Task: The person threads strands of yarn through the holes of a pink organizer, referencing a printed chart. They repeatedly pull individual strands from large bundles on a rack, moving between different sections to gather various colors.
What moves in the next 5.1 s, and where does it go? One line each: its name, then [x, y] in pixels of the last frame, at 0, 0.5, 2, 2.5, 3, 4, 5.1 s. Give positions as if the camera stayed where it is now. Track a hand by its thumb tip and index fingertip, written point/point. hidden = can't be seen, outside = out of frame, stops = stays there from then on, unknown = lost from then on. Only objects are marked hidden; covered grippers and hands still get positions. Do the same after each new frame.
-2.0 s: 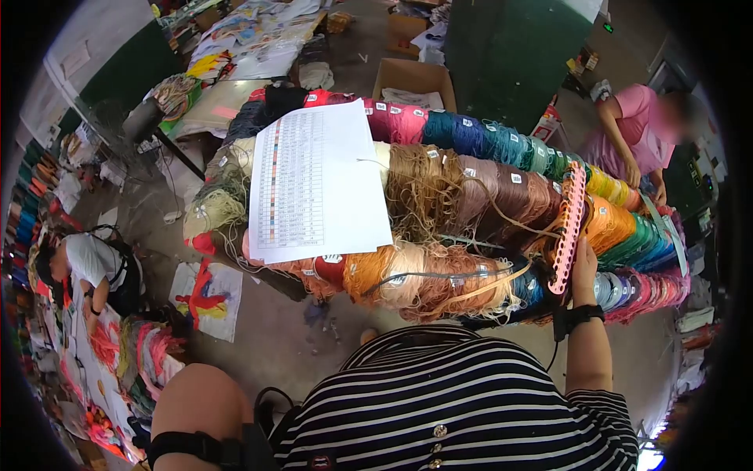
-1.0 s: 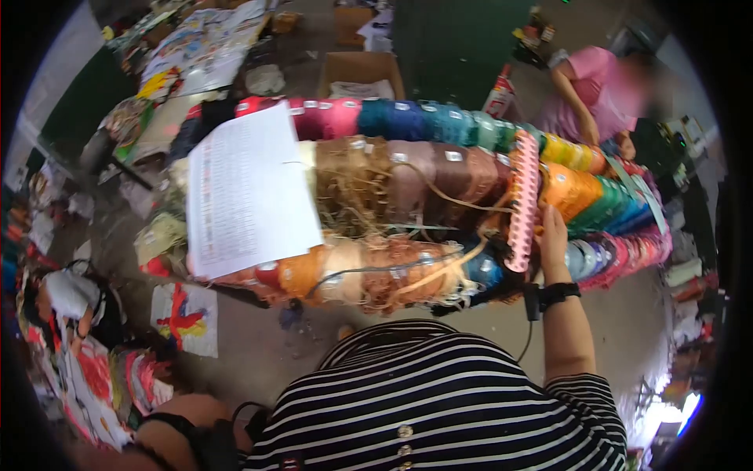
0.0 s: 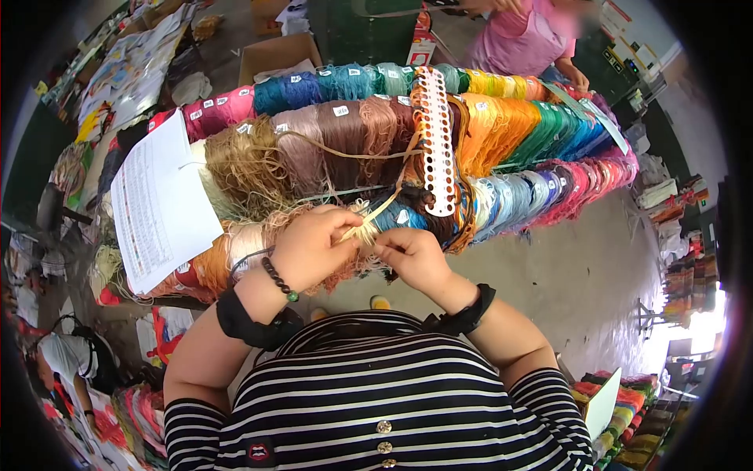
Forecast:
cream yarn strand: [369, 241] [511, 237] [440, 154] [436, 158] [322, 197] [370, 228] hidden
left hand: [354, 246]/[355, 225] [367, 245]/[374, 211] [435, 146]/[429, 133] [407, 149]/[407, 135] [180, 225]/[201, 215] [226, 331]/[217, 320] outside
right hand: [377, 248]/[379, 246] [677, 214]/[674, 204] [442, 154]/[438, 155] [439, 161]/[444, 158] [442, 159]/[441, 156] [441, 152]/[434, 158] [561, 436]/[550, 437]

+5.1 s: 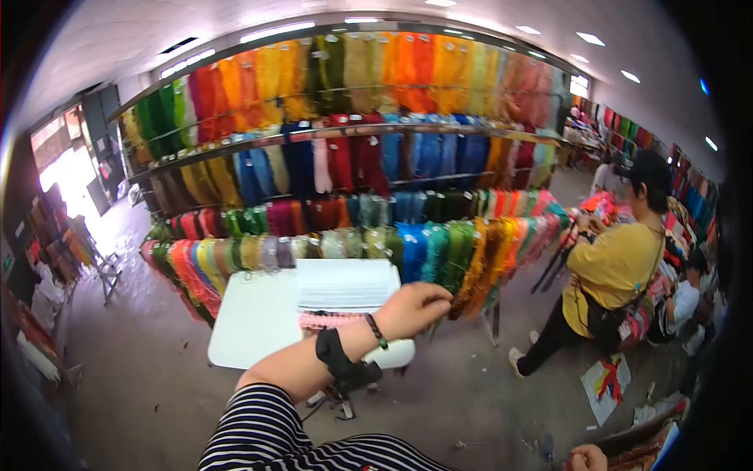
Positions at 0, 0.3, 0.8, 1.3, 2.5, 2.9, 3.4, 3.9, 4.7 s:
light orange yarn strand: hidden hidden hidden [253, 75] [293, 115] [362, 230] [500, 457] outside hidden
left hand: [447, 306]/[448, 299] [286, 191]/[289, 193] [233, 112]/[231, 111] [249, 80]/[248, 77] [294, 137]/[297, 137] [409, 342]/[410, 342] outside outside unknown
right hand: [578, 455]/[575, 453] [534, 418]/[530, 419] [459, 390]/[458, 392] [412, 391]/[411, 396] [422, 404]/[418, 408] [455, 432]/[455, 437] outside unknown

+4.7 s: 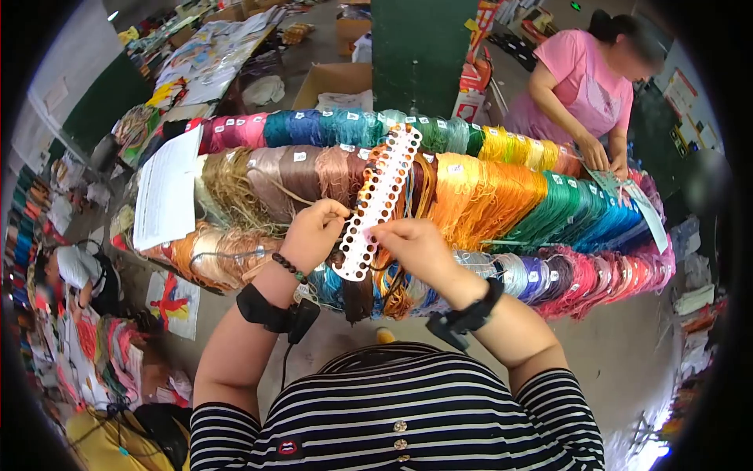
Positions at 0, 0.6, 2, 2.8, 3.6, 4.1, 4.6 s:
pink perforated yarn organizer: [380, 200] [380, 203] [376, 203] [395, 194] stops
light orange yarn strand: [353, 224] [370, 229] [362, 217] [308, 259] hidden hidden hidden
left hand: [341, 219]/[344, 214] [350, 224]/[357, 204] [296, 190]/[308, 189] [159, 261]/[162, 251] [164, 237]/[159, 222] [170, 236]/[165, 223] [170, 237]/[166, 224]
right hand: [379, 235]/[373, 232] [362, 224]/[363, 238] [370, 223]/[367, 212] [393, 213]/[389, 212] stops

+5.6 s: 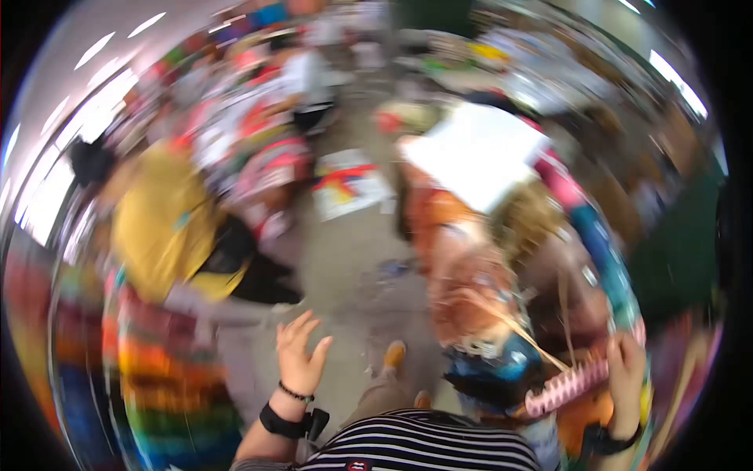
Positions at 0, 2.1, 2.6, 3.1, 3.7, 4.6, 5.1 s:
pink perforated yarn organizer: [576, 383] hidden hidden hidden hidden [590, 375] [590, 375]
peach-orange yarn strand: hidden hidden hidden hidden hidden [379, 452] [531, 379]
right hand: [612, 342]/[611, 353] outside unknown

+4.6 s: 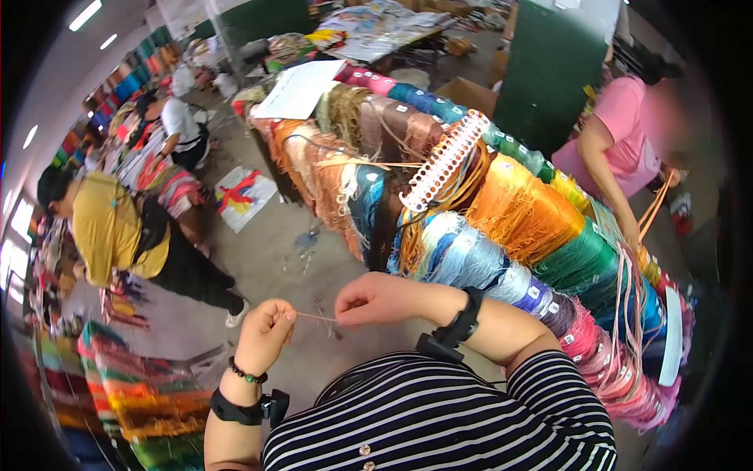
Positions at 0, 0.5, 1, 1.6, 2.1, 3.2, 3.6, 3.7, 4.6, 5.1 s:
pink perforated yarn organizer: [446, 160] [446, 160] [446, 156] [443, 155] [434, 157] [460, 173] [455, 167] [454, 166] [450, 164] [452, 160]
peach-orange yarn strand: [314, 316] [409, 199] [426, 186] [425, 192] [459, 209] [366, 182] [374, 160] stops
left hand: [293, 314]/[295, 318] [349, 205]/[356, 203] [413, 170]/[421, 162] [411, 165]/[419, 153] [408, 173]/[424, 159] [269, 157]/[271, 158] [320, 91]/[322, 90] [324, 88]/[325, 85] [327, 83]/[327, 84] [321, 71]/[322, 71]
right hand: [341, 321]/[344, 322] [437, 171]/[435, 173] [429, 173]/[423, 181] [424, 174]/[425, 179] [436, 173]/[440, 174] [452, 189]/[457, 184] [448, 187]/[454, 186] [447, 185]/[453, 185] [446, 185]/[454, 183] [387, 98]/[392, 100]

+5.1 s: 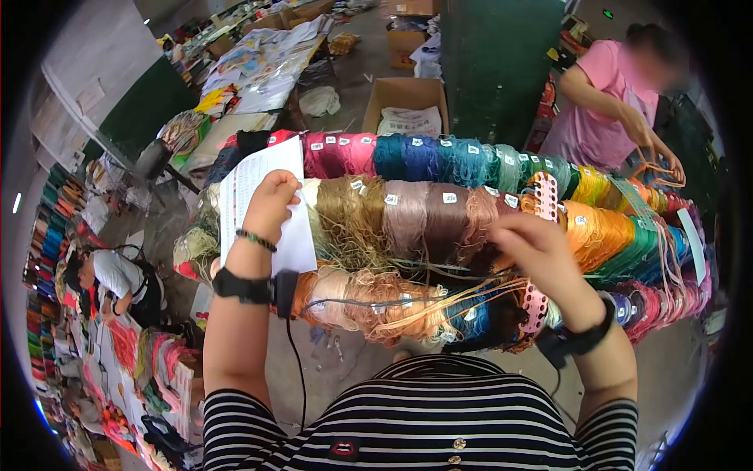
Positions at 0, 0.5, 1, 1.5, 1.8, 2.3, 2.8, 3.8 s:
off-white yarn strand: [300, 188] [359, 231] [609, 286] [531, 288] [532, 287] [529, 289] [527, 290] [388, 312]
left hand: [296, 183]/[297, 183] [377, 268]/[379, 263] [457, 286]/[464, 281] [527, 293]/[522, 286] [531, 289]/[525, 275] [525, 284]/[521, 264] [519, 283]/[525, 262] [262, 305]/[267, 293]
right hand: [500, 234]/[495, 227] [378, 251]/[375, 257] unknown

